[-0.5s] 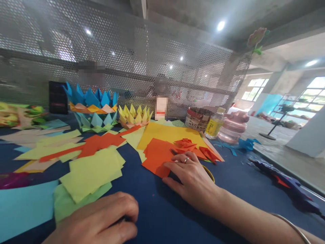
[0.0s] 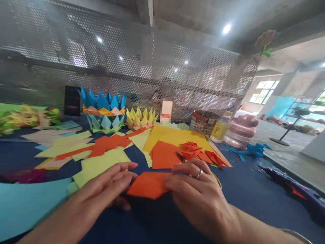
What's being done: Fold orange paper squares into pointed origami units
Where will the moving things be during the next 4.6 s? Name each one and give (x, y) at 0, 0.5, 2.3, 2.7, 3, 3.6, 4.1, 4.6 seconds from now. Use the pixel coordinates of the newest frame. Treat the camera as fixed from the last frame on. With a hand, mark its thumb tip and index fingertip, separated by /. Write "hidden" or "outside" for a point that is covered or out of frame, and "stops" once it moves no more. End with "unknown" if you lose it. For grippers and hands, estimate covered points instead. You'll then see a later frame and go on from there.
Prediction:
orange paper square: (150, 185) hidden (149, 213) (149, 214) (149, 214) (149, 213) (147, 212) (146, 212)
right hand: (172, 181)/(165, 187) (167, 203)/(158, 193) (170, 205)/(162, 205) (171, 209)/(168, 204) (172, 207)/(168, 207) (170, 207)/(171, 211) (161, 207)/(159, 204) (163, 202)/(168, 212)

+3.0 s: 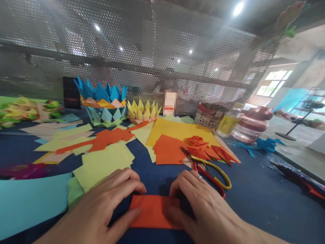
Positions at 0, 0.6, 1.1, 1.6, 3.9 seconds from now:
orange paper square: (154, 211) (154, 211) (152, 210) (151, 212) (160, 219)
left hand: (141, 204)/(143, 194) (142, 207)/(144, 189) (146, 197)/(135, 209) (151, 199)/(138, 212) unknown
right hand: (178, 204)/(174, 205) (176, 205)/(177, 209) (166, 205)/(165, 202) (169, 201)/(175, 211) (172, 229)/(164, 195)

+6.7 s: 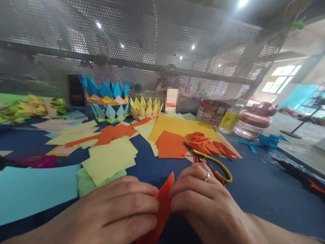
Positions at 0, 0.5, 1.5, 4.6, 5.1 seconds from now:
orange paper square: (162, 207) (159, 208) (157, 204) (156, 200) (161, 207)
left hand: (135, 209)/(156, 221) (143, 208)/(152, 223) (147, 216)/(147, 238) unknown
right hand: (178, 197)/(170, 218) (171, 205)/(167, 229) (165, 219)/(180, 225) (156, 234)/outside (176, 225)/outside

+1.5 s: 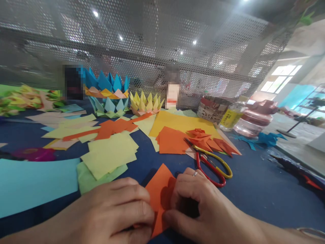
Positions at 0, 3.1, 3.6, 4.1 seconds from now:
right hand: (166, 212)/(182, 218) (158, 227)/(164, 240) (179, 218)/outside outside

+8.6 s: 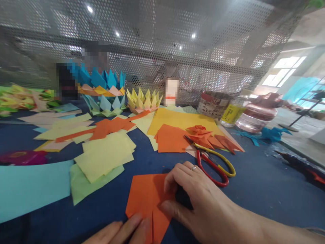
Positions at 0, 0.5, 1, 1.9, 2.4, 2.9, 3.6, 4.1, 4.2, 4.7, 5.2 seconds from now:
orange paper square: (150, 203) (150, 202) (151, 203) (151, 218) (154, 207) (162, 220) (150, 208) (152, 197) (152, 196) (155, 203) (157, 211)
right hand: (168, 202)/(170, 199) (174, 191)/(172, 198) (175, 190)/(168, 200) (181, 204)/(165, 207) (183, 185)/(175, 169) (182, 187)/(171, 186) (177, 199)/(165, 223) (182, 192)/(174, 214) (183, 192)/(175, 214) (175, 201)/(177, 227) (169, 220)/(165, 232)

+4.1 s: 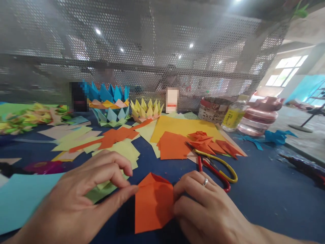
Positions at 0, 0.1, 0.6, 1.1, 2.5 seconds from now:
orange paper square: (154, 203) (154, 203) (157, 209) (159, 216) (157, 210)
left hand: (127, 181)/(114, 195) (126, 187)/(120, 200) (137, 210)/(147, 230) (150, 227)/(141, 242) (149, 214)/(148, 230)
right hand: (182, 198)/(176, 220) (183, 198)/(176, 220) (177, 207)/(178, 233) (171, 226)/(167, 237) (155, 219)/(168, 223)

